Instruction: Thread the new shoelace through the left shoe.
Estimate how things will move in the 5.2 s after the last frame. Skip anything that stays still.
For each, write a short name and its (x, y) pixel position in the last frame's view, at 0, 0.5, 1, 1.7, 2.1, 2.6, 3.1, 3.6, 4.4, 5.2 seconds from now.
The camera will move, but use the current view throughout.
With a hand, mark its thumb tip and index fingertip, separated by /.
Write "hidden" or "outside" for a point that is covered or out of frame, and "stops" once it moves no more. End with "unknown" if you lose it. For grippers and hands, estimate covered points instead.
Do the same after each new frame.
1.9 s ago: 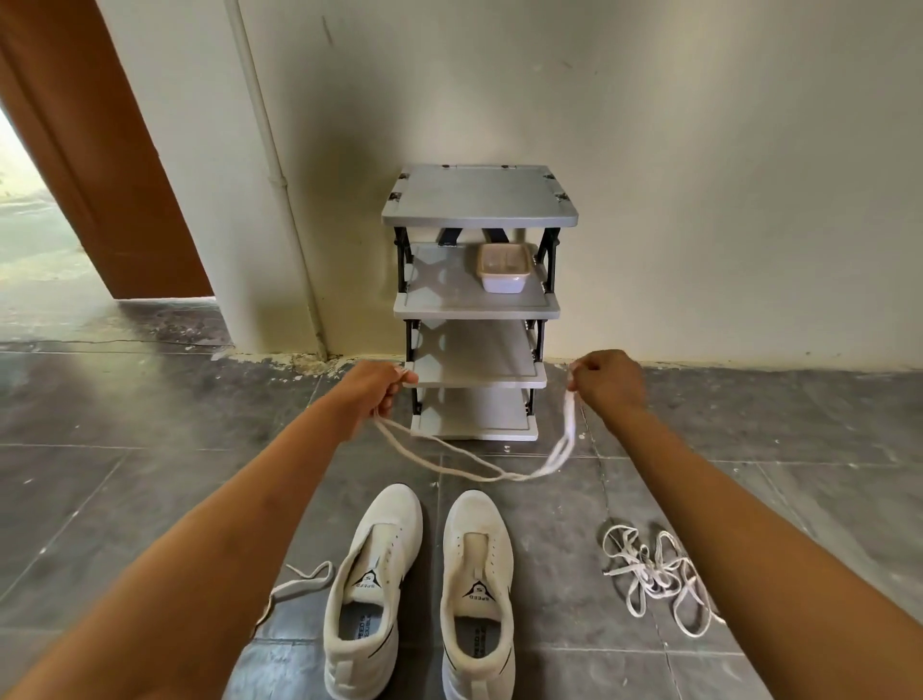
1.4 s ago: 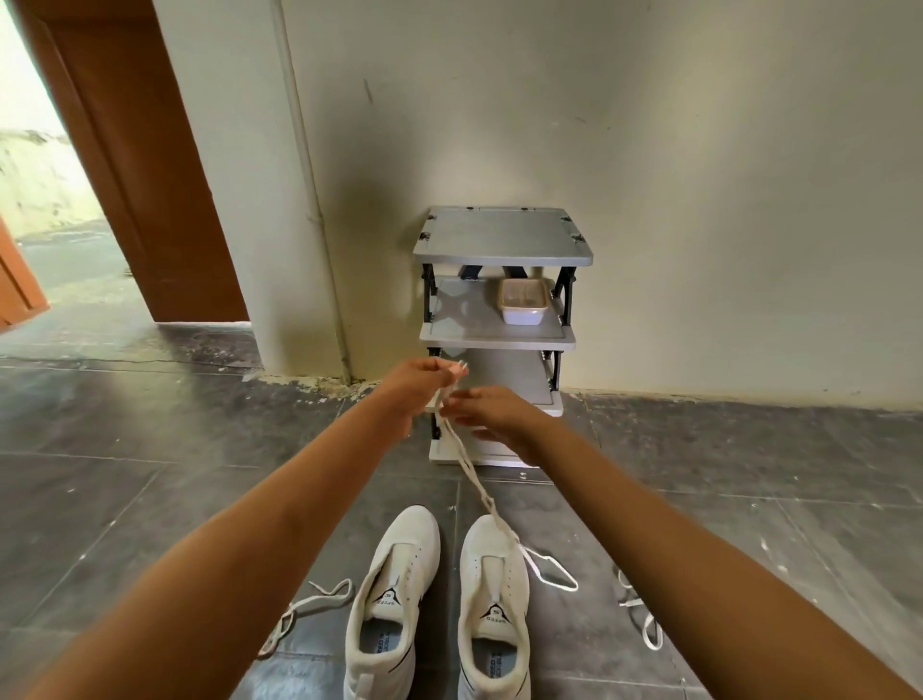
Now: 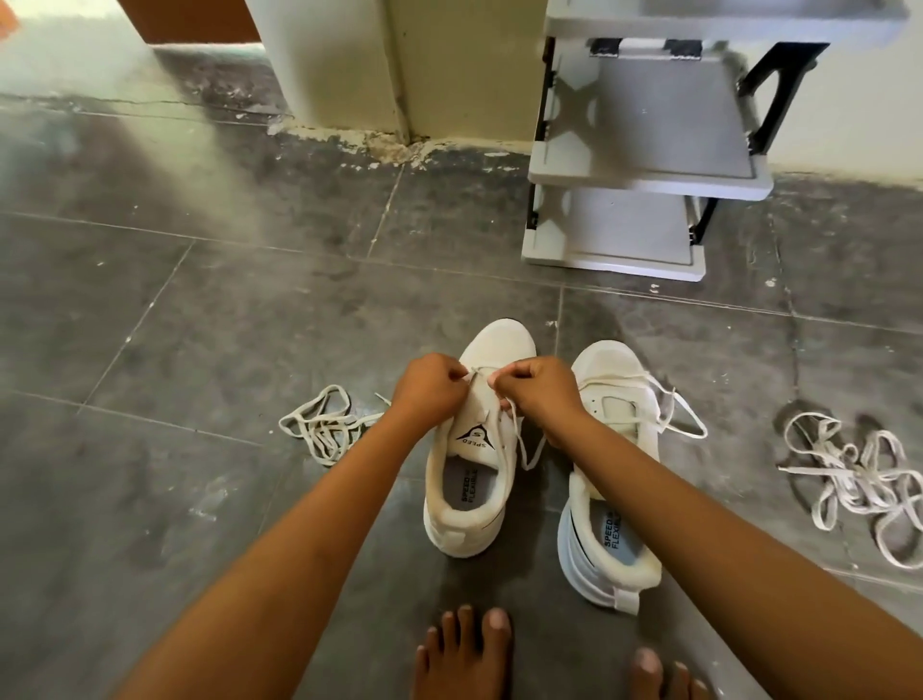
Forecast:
left hand: (455, 383)/(465, 388) (455, 391)/(470, 393) (453, 393)/(474, 389) (457, 391)/(472, 387) (456, 393)/(473, 389) (470, 397)/(481, 395) (463, 404)/(481, 392) (452, 401)/(469, 391) (459, 396)/(475, 397) (469, 402)/(484, 397)

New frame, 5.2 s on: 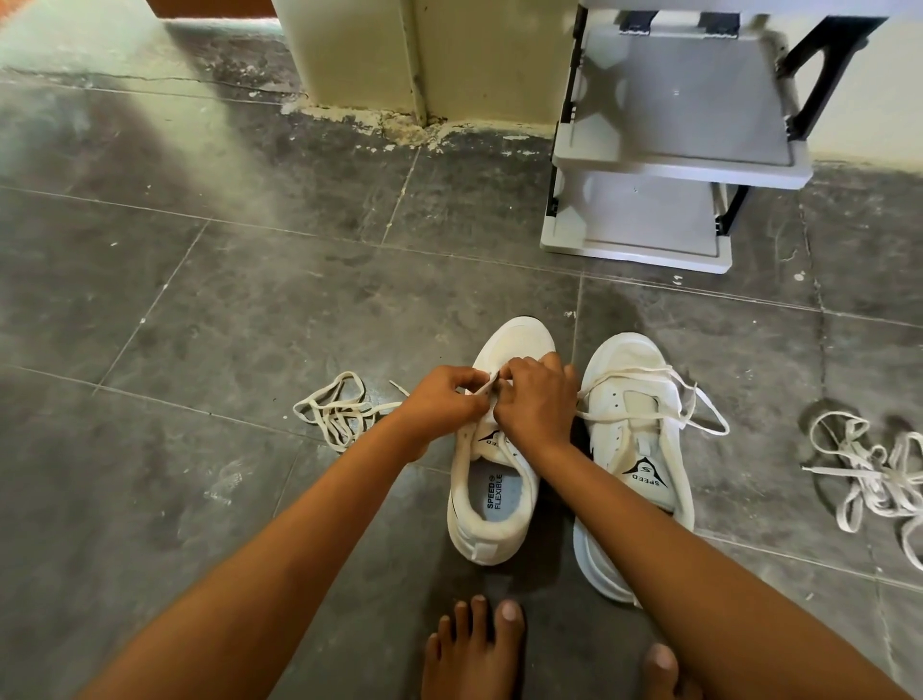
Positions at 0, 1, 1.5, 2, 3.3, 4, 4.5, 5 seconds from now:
white shoelace: (637, 384) (592, 384) (618, 377) (496, 370) (575, 349) (613, 253) (539, 318) (519, 320)
left hand: (487, 393)/(502, 388) (473, 315)/(487, 320) (491, 366)/(471, 379) (476, 248)/(467, 273) (498, 334)/(492, 329) (489, 319)/(522, 327) (487, 319)/(515, 280) (456, 323)/(467, 288)
right hand: (504, 374)/(503, 375) (493, 411)/(522, 353) (489, 417)/(527, 351) (488, 421)/(528, 357) (603, 320)/(582, 336) (695, 201)/(702, 179) (567, 314)/(563, 249) (538, 322)/(543, 329)

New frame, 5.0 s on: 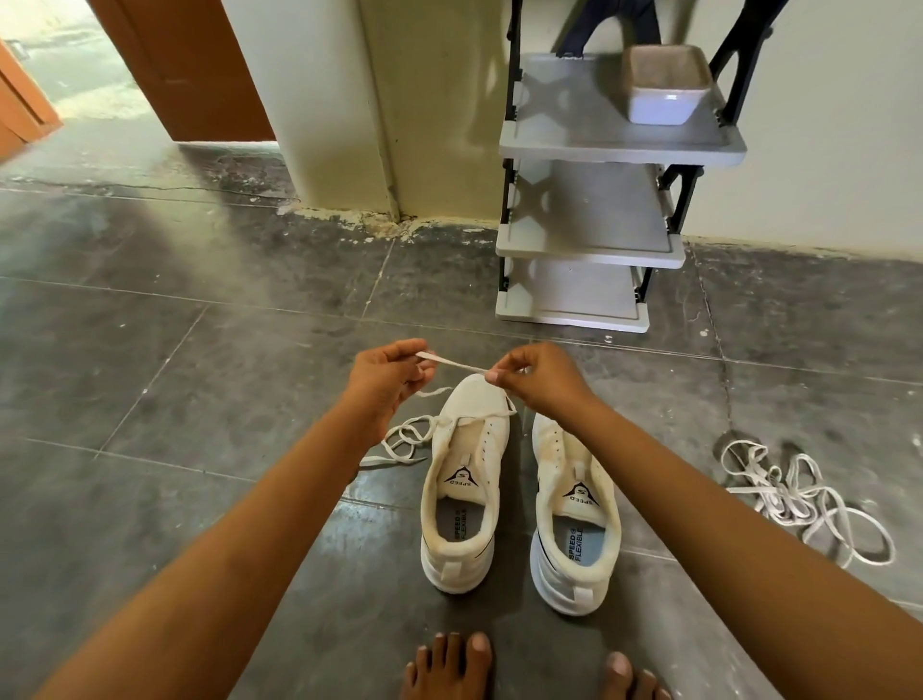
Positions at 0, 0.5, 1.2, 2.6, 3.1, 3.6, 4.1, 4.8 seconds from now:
white shoelace: (469, 372) (464, 410) (477, 421) (411, 433) stops
left hand: (420, 377)/(428, 349) (474, 386)/(481, 366) (461, 410)/(470, 413) (467, 424)/(477, 414) (471, 422)/(477, 419) (477, 417)/(480, 412) (471, 421)/(474, 419) (474, 432)/(488, 433)
right hand: (483, 373)/(488, 379) (477, 389)/(484, 357) (508, 443)/(502, 418) (500, 458)/(490, 427) stops

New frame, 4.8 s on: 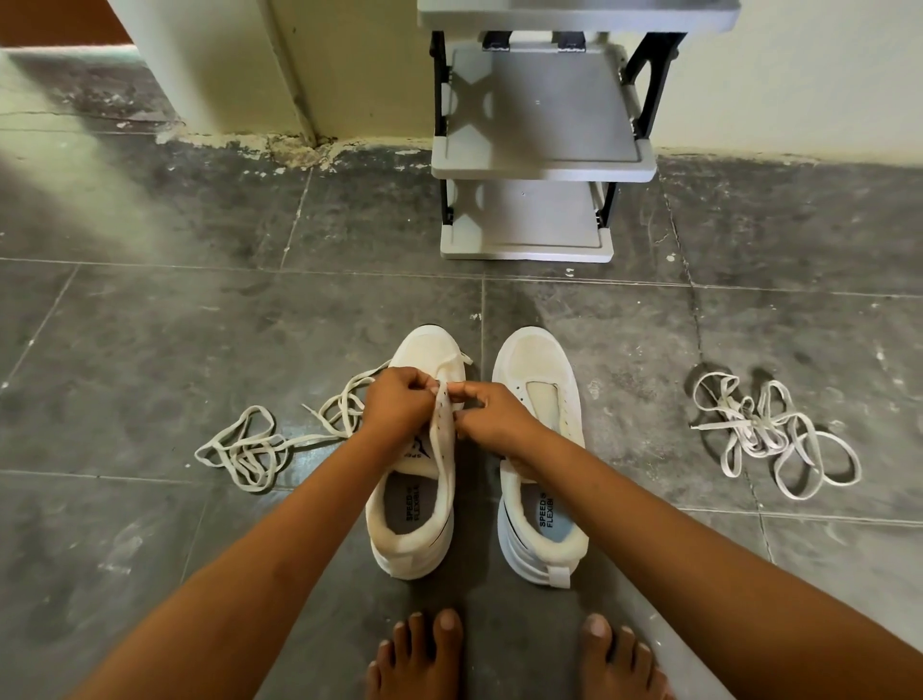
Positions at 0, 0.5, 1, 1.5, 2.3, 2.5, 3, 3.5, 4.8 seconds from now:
white shoelace: (346, 406) (344, 409) (442, 373) (421, 378) (441, 357) (419, 386) (420, 383) (506, 274) (357, 369)
white sneaker: (420, 452) (418, 455) (413, 455) (413, 454) (408, 453) (411, 452) (410, 458) (411, 457) (394, 473)
left hand: (425, 396)/(441, 396) (422, 389)/(426, 366) (384, 421)/(377, 407) (386, 356)/(371, 388) (451, 304)/(457, 323) (376, 344)/(382, 352) (405, 415)/(383, 414) (378, 419)/(373, 413) (317, 260)/(330, 272)
right hand: (456, 417)/(439, 383) (456, 385)/(448, 379) (518, 274)/(504, 265) (439, 394)/(455, 392) (404, 406)/(428, 410) (412, 402)/(439, 402) (470, 387)/(481, 391) outside (424, 373)/(437, 393)

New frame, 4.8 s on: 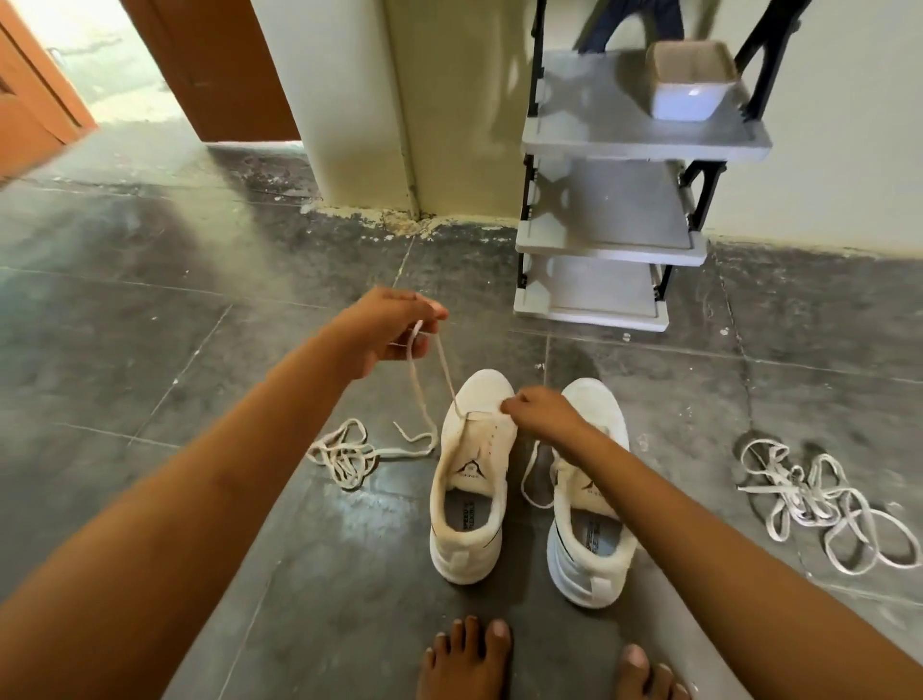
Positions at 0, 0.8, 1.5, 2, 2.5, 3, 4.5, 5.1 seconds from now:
white shoelace: (450, 393) (522, 254) (504, 198) (479, 417) (478, 422) (478, 430) (459, 453) (448, 426)
white sneaker: (472, 473) (489, 453) (489, 453) (489, 453) (489, 453) (486, 444) (483, 462) (483, 476)
left hand: (436, 309)/(445, 318) outside outside (419, 7)/(422, 34) (467, 419)/(440, 411) (464, 433)/(452, 444) (445, 391)/(434, 400) (435, 309)/(444, 309)
right hand: (498, 403)/(506, 422) outside outside outside (498, 408)/(515, 386) (482, 445)/(504, 402) (471, 457)/(506, 407) (520, 337)/(512, 324)

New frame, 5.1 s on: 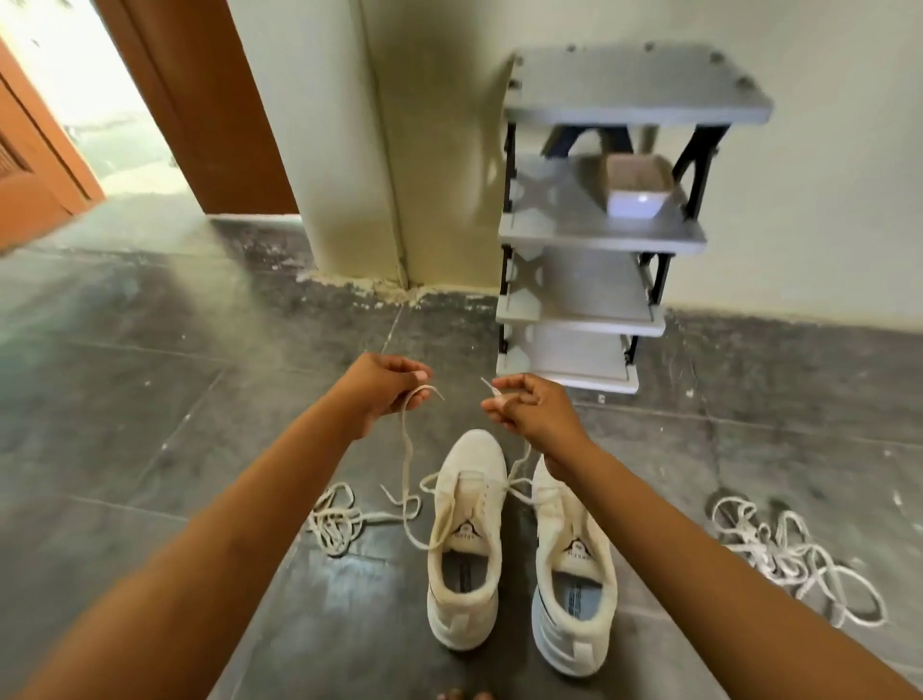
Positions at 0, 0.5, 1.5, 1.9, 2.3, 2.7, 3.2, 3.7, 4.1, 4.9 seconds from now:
white shoelace: (433, 488) (467, 482) (464, 318) (466, 228) (458, 214) (456, 213) (441, 331) (436, 469) (440, 490) (444, 496)
left hand: (421, 377)/(429, 376) (461, 353)/(468, 359) outside outside outside outside (399, 25)/(406, 29) (450, 345)/(455, 349) (458, 428)/(462, 432) (446, 447)/(450, 442)
right hand: (499, 402)/(492, 390) (479, 359)/(480, 375) outside outside outside outside (455, 66)/(454, 61) (482, 409)/(470, 410) (495, 504)/(498, 483) (482, 503)/(490, 497)

